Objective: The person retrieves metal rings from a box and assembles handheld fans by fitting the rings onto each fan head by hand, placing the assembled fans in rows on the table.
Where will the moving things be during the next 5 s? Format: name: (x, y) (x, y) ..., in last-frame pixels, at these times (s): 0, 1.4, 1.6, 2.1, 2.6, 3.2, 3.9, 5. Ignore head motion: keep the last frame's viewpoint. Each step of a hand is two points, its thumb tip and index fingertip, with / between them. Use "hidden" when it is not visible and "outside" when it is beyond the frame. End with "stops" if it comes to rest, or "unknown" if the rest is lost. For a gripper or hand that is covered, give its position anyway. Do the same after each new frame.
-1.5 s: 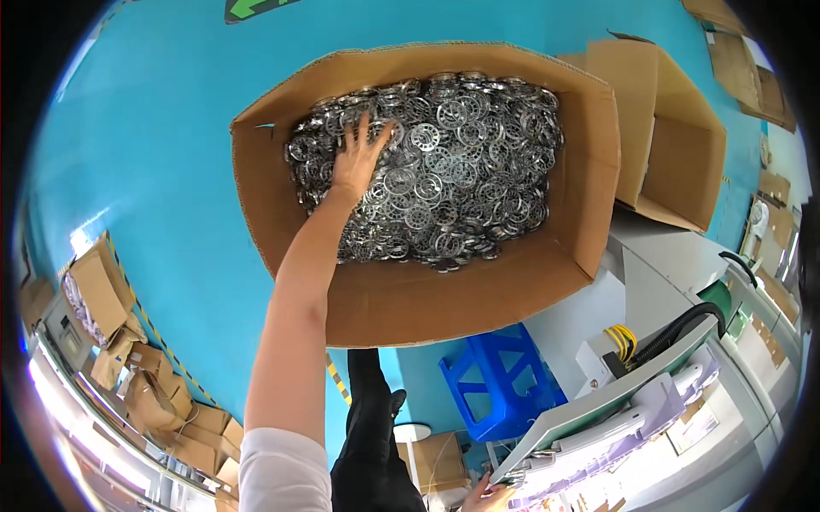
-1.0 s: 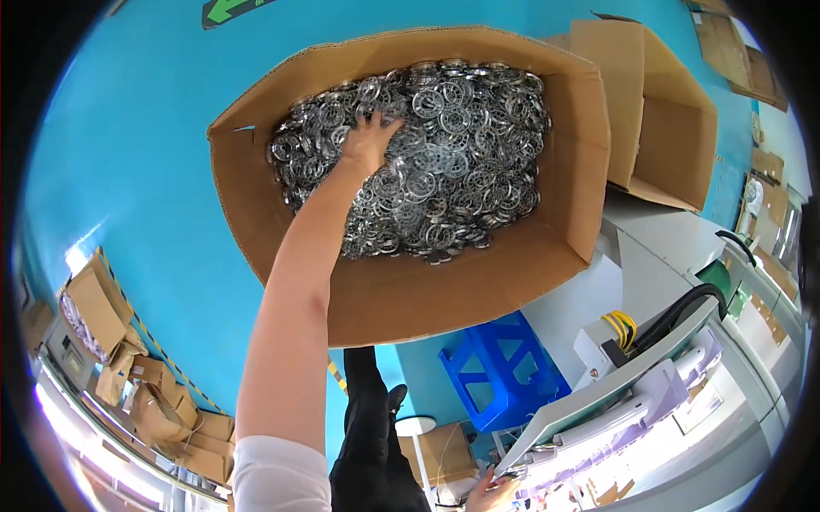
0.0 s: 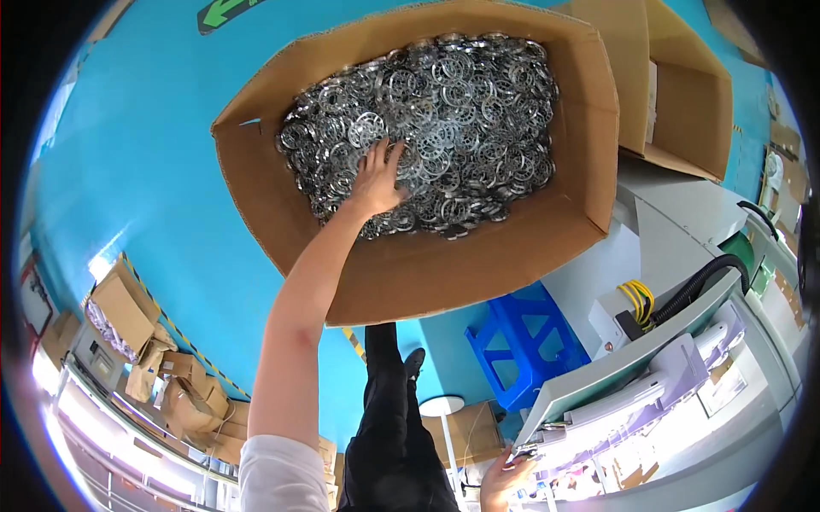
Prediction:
bunch of shiny metal rings: (382, 164) (329, 148) (266, 223) outside outside (558, 502) (547, 473) (547, 481)
shiny metal ring: hidden hidden hidden hidden hidden (517, 503) (499, 506) (494, 499)
left hand: (404, 188)/(399, 140) (356, 157)/(328, 128) (297, 238)/(250, 155) outside/(539, 499) outside (551, 498)/(565, 484) (540, 460)/(551, 467) (544, 479)/(547, 476)
right hand: (509, 449)/(514, 461) (501, 434)/(510, 441) (493, 435)/(507, 436) outside/(495, 504) outside (521, 503)/(522, 500) (507, 504)/(501, 503) (497, 499)/(499, 494)

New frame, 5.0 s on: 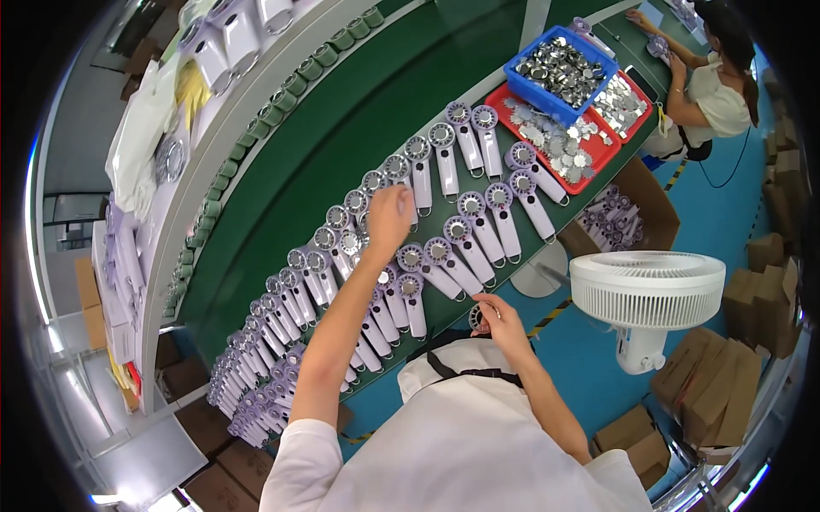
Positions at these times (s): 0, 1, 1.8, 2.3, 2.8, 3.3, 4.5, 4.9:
lilac handheld fan: (465, 136) (460, 136) (410, 301) (428, 310) (414, 323) (393, 324) (461, 120) (465, 136)
shiny metal ring: (478, 316) (500, 296) (422, 322) (384, 354) (378, 369) (374, 337) (456, 100) (459, 116)
left hand: (409, 195)/(405, 187) (475, 153)/(454, 147) (429, 313)/(417, 294) (460, 328)/(445, 307) (437, 321)/(440, 314) (399, 326)/(408, 322) (416, 275)/(412, 265) (412, 279)/(407, 271)
right hand: (482, 303)/(472, 300) (505, 292)/(495, 287) (479, 275)/(483, 240) (452, 288)/(452, 279) (453, 301)/(453, 285) (415, 332)/(397, 272) (462, 151)/(477, 137) (466, 163)/(481, 150)

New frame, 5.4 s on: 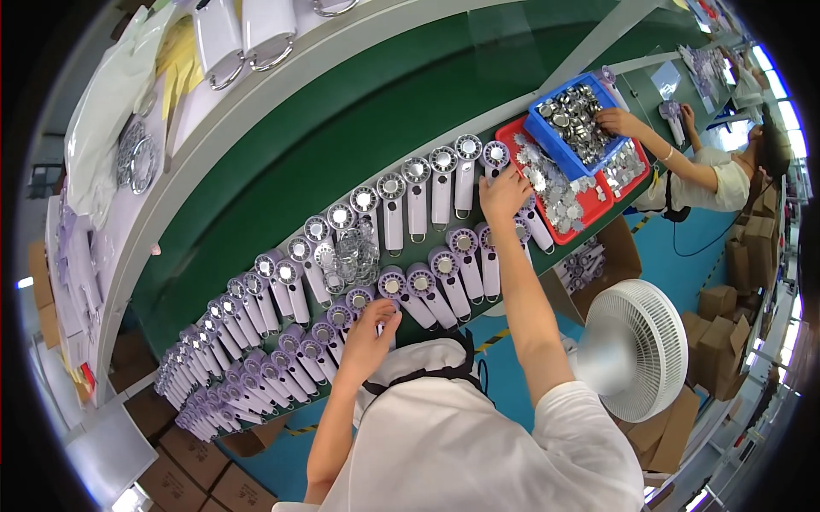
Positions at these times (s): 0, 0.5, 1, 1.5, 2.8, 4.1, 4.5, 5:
lilac handheld fan: (496, 169) (504, 164) (396, 274) (302, 350) (361, 335) (461, 358) (465, 372) (465, 375)
shiny metal ring: hidden hidden hidden hidden (391, 285) (534, 324) (530, 323) (506, 323)
left hand: (397, 316)/(389, 303) (413, 321)/(402, 304) (404, 285)/(395, 268) (300, 352)/(303, 345) (361, 326)/(349, 307) (459, 355)/(443, 332) (468, 369)/(453, 349) (468, 375)/(453, 357)
right hand: (483, 179)/(507, 170) (489, 171)/(507, 171) (401, 287)/(414, 263) (367, 222)/(380, 222) (396, 285)/(397, 282) (540, 331)/(537, 318) (496, 367)/(539, 321) (484, 375)/(507, 327)

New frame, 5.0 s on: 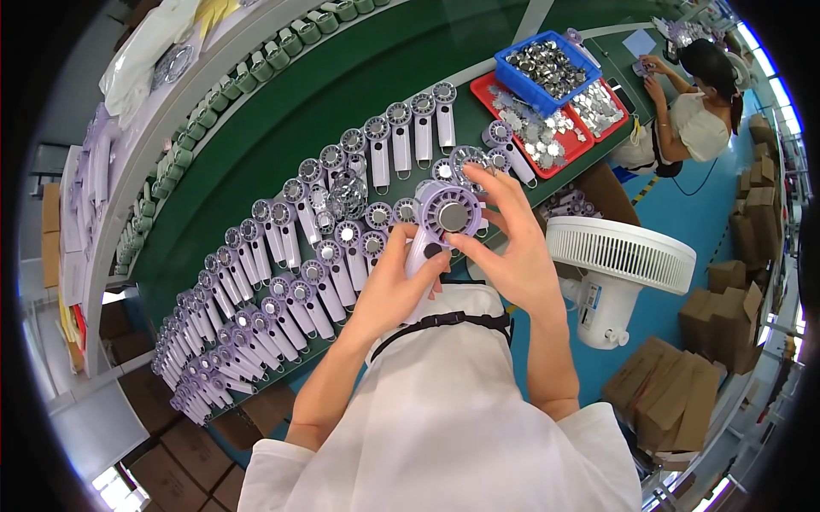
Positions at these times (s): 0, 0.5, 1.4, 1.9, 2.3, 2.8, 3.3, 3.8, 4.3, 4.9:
lilac handheld fan: (437, 236) (437, 238) (414, 238) (424, 246) (427, 248) (376, 268) (364, 180) (476, 99) (482, 103) (454, 96)
shiny metal ring: (469, 168) (466, 166) (470, 205) (437, 227) (442, 239) (381, 264) (363, 160) (478, 81) (479, 83) (450, 81)
left hand: (446, 256)/(431, 244) (448, 258)/(431, 246) (428, 248)/(414, 241) (440, 256)/(425, 252) (424, 250)/(418, 256) (368, 277)/(374, 281) (358, 189)/(359, 187) (361, 229)/(358, 225) (356, 248)/(348, 246) (353, 278)/(347, 277)
right hand: (459, 238)/(471, 171) (457, 238)/(464, 177) (482, 209)/(489, 182) (457, 226)/(461, 207) (452, 220)/(460, 188) (387, 289)/(367, 228) (372, 229)/(381, 185) (465, 117)/(487, 110) (468, 119)/(486, 109) (440, 114)/(449, 105)

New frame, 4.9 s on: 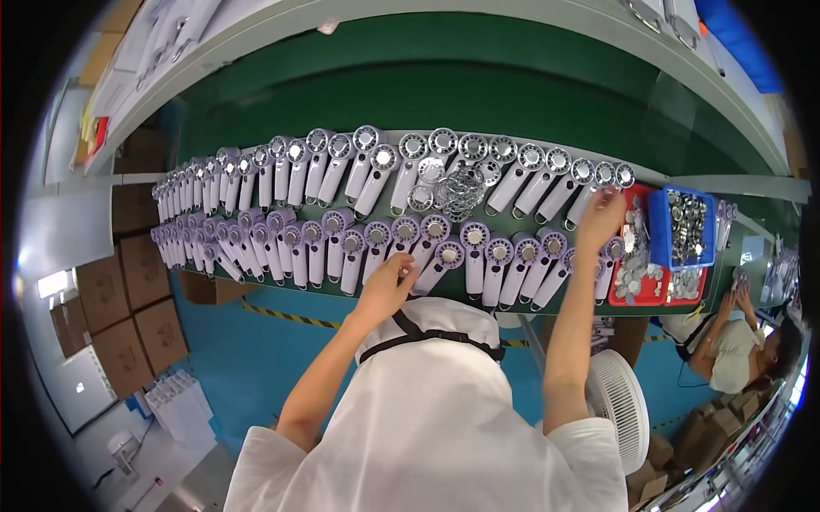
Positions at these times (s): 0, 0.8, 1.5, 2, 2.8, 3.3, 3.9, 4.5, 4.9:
lilac handheld fan: hidden (161, 243) (161, 243) (161, 243) (159, 241) (163, 234) (120, 249) stops
shiny metal ring: hidden hidden (249, 302) (187, 302) (170, 250) (153, 251) (124, 232) stops
shiny metal ring: hidden hidden (249, 291) (221, 294) (172, 259) hidden hidden hidden (131, 250)
left hand: (418, 270)/(411, 260) (377, 295)/(373, 289) (240, 306)/(249, 302) (191, 315)/(187, 311) (179, 252)/(176, 250) (176, 235)/(174, 234) (136, 252)/(140, 243) stops
right hand: (593, 191)/(604, 190) (502, 157)/(511, 152) (251, 294)/(255, 295) (219, 285)/(215, 284) (166, 245)/(170, 242) (152, 247)/(153, 244) (126, 250)/(128, 230) stops

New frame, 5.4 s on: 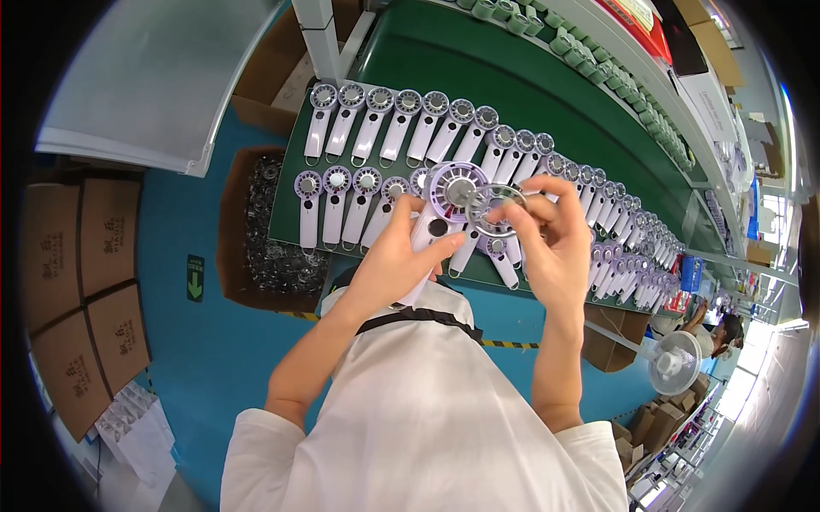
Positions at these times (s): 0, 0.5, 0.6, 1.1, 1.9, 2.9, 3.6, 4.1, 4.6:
lilac handheld fan: (442, 221) (447, 234) (449, 236) (445, 238) (422, 230) (275, 224) (285, 198) stops
lilac handheld fan: (307, 206) (307, 206) (307, 206) (307, 206) (307, 206) (307, 206) (307, 206) (314, 201) (329, 209)
shiny metal ring: (497, 210) (485, 222) (479, 230) (474, 237) (440, 232) (270, 203) (283, 178) stops
shiny metal ring: hidden hidden hidden (528, 234) hidden (404, 276) (369, 267) (374, 263) (376, 221)
left hand: (461, 239)/(434, 218) (469, 257)/(434, 232) (470, 263)/(435, 235) (452, 244)/(440, 242) (428, 248)/(416, 229) (276, 216)/(286, 222) (292, 194)/(287, 196) (327, 213)/(307, 207) (348, 227)/(311, 207)
right hand: (514, 207)/(521, 189) (493, 208)/(501, 200) (485, 212)/(490, 201) (479, 220)/(490, 210) (451, 253)/(456, 185) (367, 249)/(373, 242) (350, 250)/(356, 251) (361, 245)/(360, 242) (337, 219)/(358, 173)

